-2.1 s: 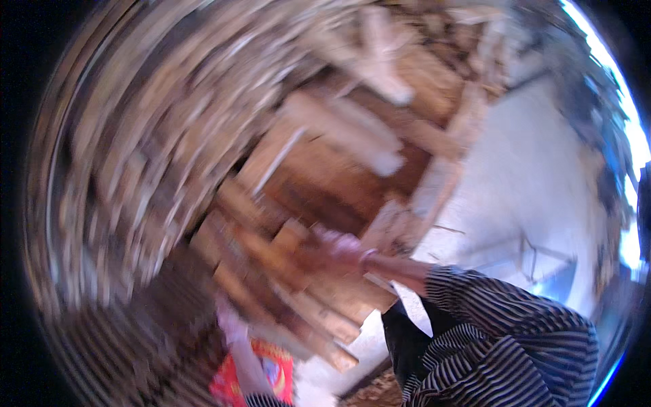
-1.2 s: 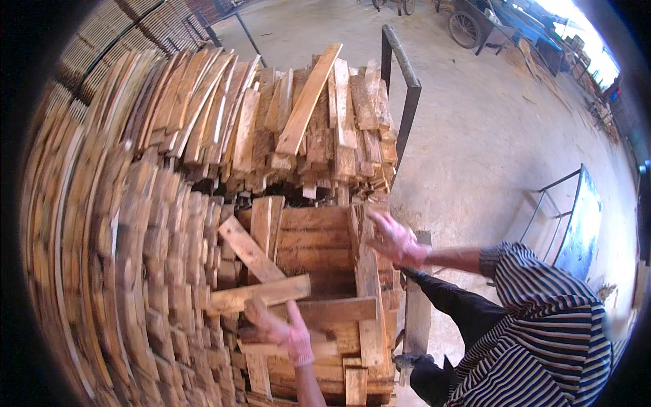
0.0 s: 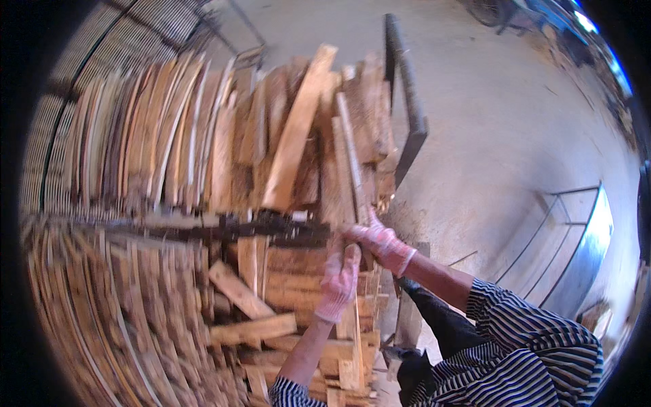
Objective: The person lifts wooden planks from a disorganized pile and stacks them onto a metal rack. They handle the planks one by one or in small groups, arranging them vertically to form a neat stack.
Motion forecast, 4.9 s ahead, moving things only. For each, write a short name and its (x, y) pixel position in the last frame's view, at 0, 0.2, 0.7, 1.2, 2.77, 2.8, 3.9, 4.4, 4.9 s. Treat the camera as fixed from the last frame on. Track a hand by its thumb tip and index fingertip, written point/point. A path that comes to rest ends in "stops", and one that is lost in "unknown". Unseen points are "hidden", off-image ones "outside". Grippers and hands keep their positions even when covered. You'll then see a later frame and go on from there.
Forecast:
bunch of pale planks: (346, 173) (355, 243) outside outside hidden hidden (288, 406) stops
pair of pale and bark-covered planks: hidden hidden hidden hidden (356, 134) (356, 134) (358, 276) (291, 390) (288, 400)
left hand: (351, 255)/(348, 236) (336, 299)/(332, 277) outside/(302, 398) outside/(303, 402) (294, 385)/(278, 381) (297, 371)/(281, 366) (335, 252)/(357, 242) (283, 389)/(293, 362) outside
right hand: (346, 230)/(363, 211) (389, 311)/(383, 279) outside/(340, 401) outside (333, 212)/(352, 180) (334, 197)/(356, 165) (404, 351)/(408, 301) (367, 403)/(346, 374) (321, 402)/(305, 389)

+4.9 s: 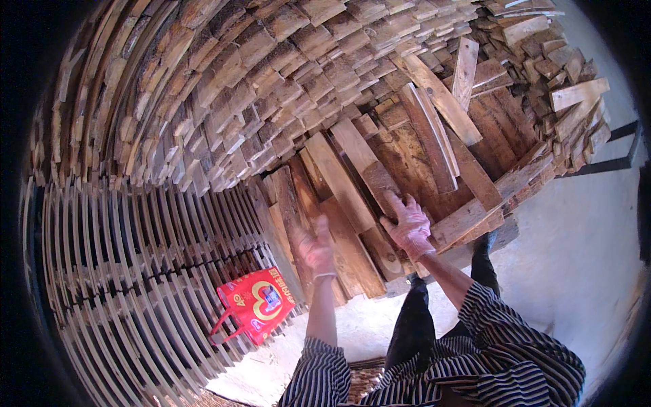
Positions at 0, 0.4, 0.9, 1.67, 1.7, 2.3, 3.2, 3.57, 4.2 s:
pair of thin curved planks: (431, 137) (431, 137) (432, 123) (445, 138) (445, 138) (445, 138) (445, 138) (445, 138) hidden
pair of pale and bark-covered planks: (374, 183) (370, 182) (379, 197) (379, 197) (379, 197) (379, 197) (379, 197) (379, 197) hidden
bunch of long brown planks: hidden hidden (590, 124) (595, 123) (597, 123) (604, 140) (601, 163) (581, 165) (374, 211)
left hand: (329, 222)/(296, 216) (313, 238)/(284, 239) (306, 238)/(283, 236) (554, 132)/(538, 131) (556, 131)/(541, 130) (566, 156)/(552, 138) (552, 210)/(542, 188) (556, 218)/(538, 184) (362, 216)/(367, 209)
right hand: (386, 224)/(393, 195) (385, 213)/(379, 191) (435, 162)/(433, 132) (566, 143)/(575, 147) (567, 141)/(576, 145) (604, 141)/(592, 144) (576, 178)/(570, 181) (549, 242)/(537, 221) (410, 224)/(424, 192)

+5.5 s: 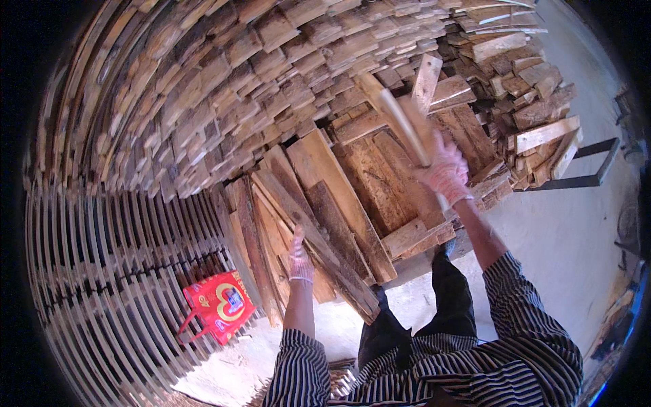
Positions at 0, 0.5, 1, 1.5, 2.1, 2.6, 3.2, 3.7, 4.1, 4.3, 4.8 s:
long light orange plank: (546, 133) (546, 133) (546, 133) (546, 133) (546, 133) (546, 133) (546, 133) (546, 133) (550, 135) (547, 147) (551, 155)
dark reddish medium plank: (407, 127) (440, 139) stops
pale pinkish plank: (422, 127) (454, 128) stops
long bark-covered plank: (598, 112) (598, 112) (598, 112) (598, 112) (598, 112) (598, 112) (598, 112) (598, 112) (598, 112) (575, 110) (562, 155)
long reddish narrow plank: (256, 249) (256, 249) (256, 249) (256, 249) (254, 241) (301, 251) (275, 179) (259, 177) stops
bunch of long brown planks: (313, 244) (337, 239) (333, 239) (355, 198) stops
left hand: (296, 227)/(305, 223) (312, 224)/(327, 215) (308, 220)/(325, 212) (363, 216)/(334, 186) (267, 242)/(248, 235) (281, 231)/(291, 221) (231, 195)/(238, 190) (330, 161)/(330, 162) (493, 126)/(483, 119) (510, 121)/(504, 121) (530, 216)/(524, 201)
right hand: (413, 177)/(430, 134) (347, 242)/(358, 206) (338, 242)/(345, 208) (360, 195)/(363, 173) (400, 192)/(412, 165) (328, 286)/(333, 246) (358, 196)/(369, 162) (504, 149)/(526, 152) (522, 147)/(537, 162) (529, 179)/(545, 182) (550, 153)/(550, 152)

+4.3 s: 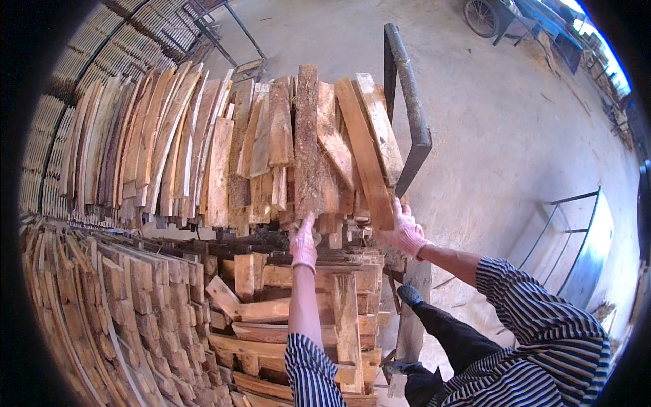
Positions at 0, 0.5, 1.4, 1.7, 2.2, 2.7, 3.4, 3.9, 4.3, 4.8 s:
yellowish medium plank: (249, 347) (249, 347) (249, 347) (249, 347) (249, 354) (269, 380) (307, 401) (309, 403) outside outside
dark reddish medium plank: (280, 334) (280, 334) (280, 334) (280, 334) (280, 334) (280, 334) (272, 307) (294, 405) outside outside
pale pinkish plank: (277, 309) (277, 309) (277, 309) (277, 309) (277, 309) (277, 309) (278, 313) outside outside outside
long bark-covered plank: (306, 142) (363, 223) (283, 404) (293, 403) stops
left hand: (307, 216)/(303, 224) (409, 288)/(390, 286) (320, 406)/outside (320, 406)/(298, 406) outside (282, 403)/(290, 384) outside/(308, 383) outside/(312, 390) outside outside
right hand: (378, 233)/(397, 198) (356, 207)/(361, 187) outside/(301, 395) (322, 370)/(301, 360) (271, 357)/(245, 352) (309, 397)/(280, 372) (309, 317)/(278, 296) outside/(302, 397) outside outside

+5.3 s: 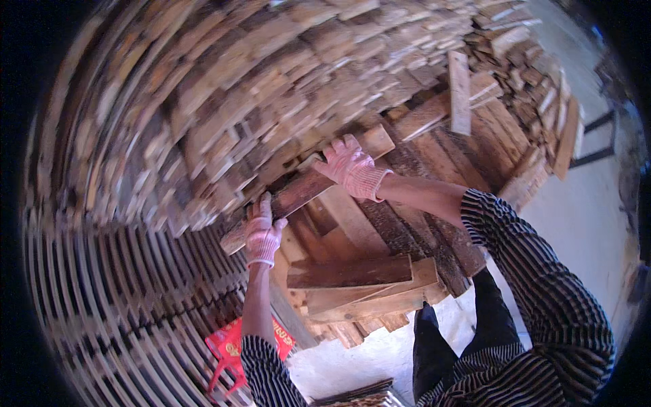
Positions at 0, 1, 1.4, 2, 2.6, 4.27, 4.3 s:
short pale plank with knots: (460, 93) (460, 93) (460, 93) (460, 93) (460, 93) (424, 138) (422, 140)
long reddish narrow plank: (305, 188) (313, 177) stops
bunch of rough brown planks: hidden (549, 73) (549, 73) (567, 90) (550, 150) (438, 226) (438, 227)
left hand: (284, 221)/(266, 193) (435, 155)/(421, 121) (540, 100)/(533, 71) (569, 105)/(562, 108) (553, 194)/(528, 183) (398, 206)/(411, 204) (398, 206)/(411, 204)
right hand: (334, 174)/(321, 165) (555, 150)/(567, 140) (548, 156)/(561, 145) (556, 148)/(562, 143) (549, 170)/(544, 148) (432, 173)/(433, 137) (428, 172)/(430, 137)

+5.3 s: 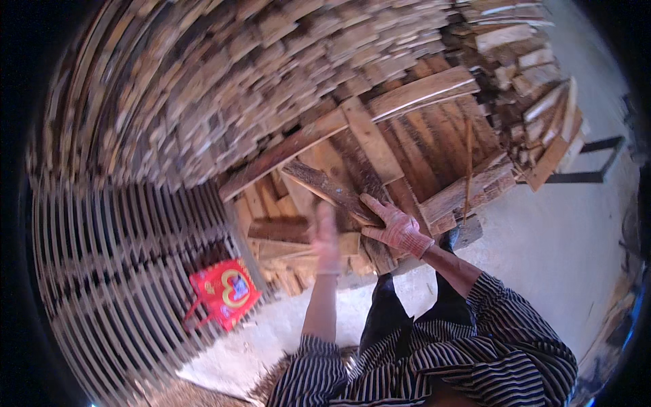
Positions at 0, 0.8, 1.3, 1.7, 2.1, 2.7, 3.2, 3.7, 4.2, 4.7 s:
long light orange plank: (554, 155) (554, 155) (554, 155) (554, 155) (554, 155) (554, 155) (554, 155) (554, 155) (552, 148) (538, 207)
yellowish medium plank: (305, 260) (305, 260) (287, 249) (342, 206) (351, 197) (293, 227) (316, 157) (345, 152) stops
dark reddish medium plank: (285, 232) (285, 232) (288, 226) (368, 165) (401, 146) (403, 153) stops
bunch of rough brown planks: (336, 195) (374, 192) stops
thin wooden stick: (468, 168) (468, 168) (468, 168) (468, 168) (468, 168) (468, 168) (470, 156) (463, 211) hidden hidden
left hand: (328, 212)/(309, 201) (283, 249)/(292, 243) (292, 246)/(298, 234) (321, 204)/(337, 196) (332, 195)/(344, 189) (305, 238)/(314, 227) (293, 174)/(310, 179) (471, 131)/(474, 143) (539, 178)/(528, 182) (503, 234)/(496, 219)
right hand: (367, 231)/(369, 194) (321, 209)/(320, 180) (306, 260)/(300, 231) (370, 215)/(376, 182) (415, 184)/(403, 166) (328, 268)/(315, 228) (444, 183)/(475, 165) (487, 246)/(488, 236) (533, 206)/(535, 200) (560, 191)/(544, 179)

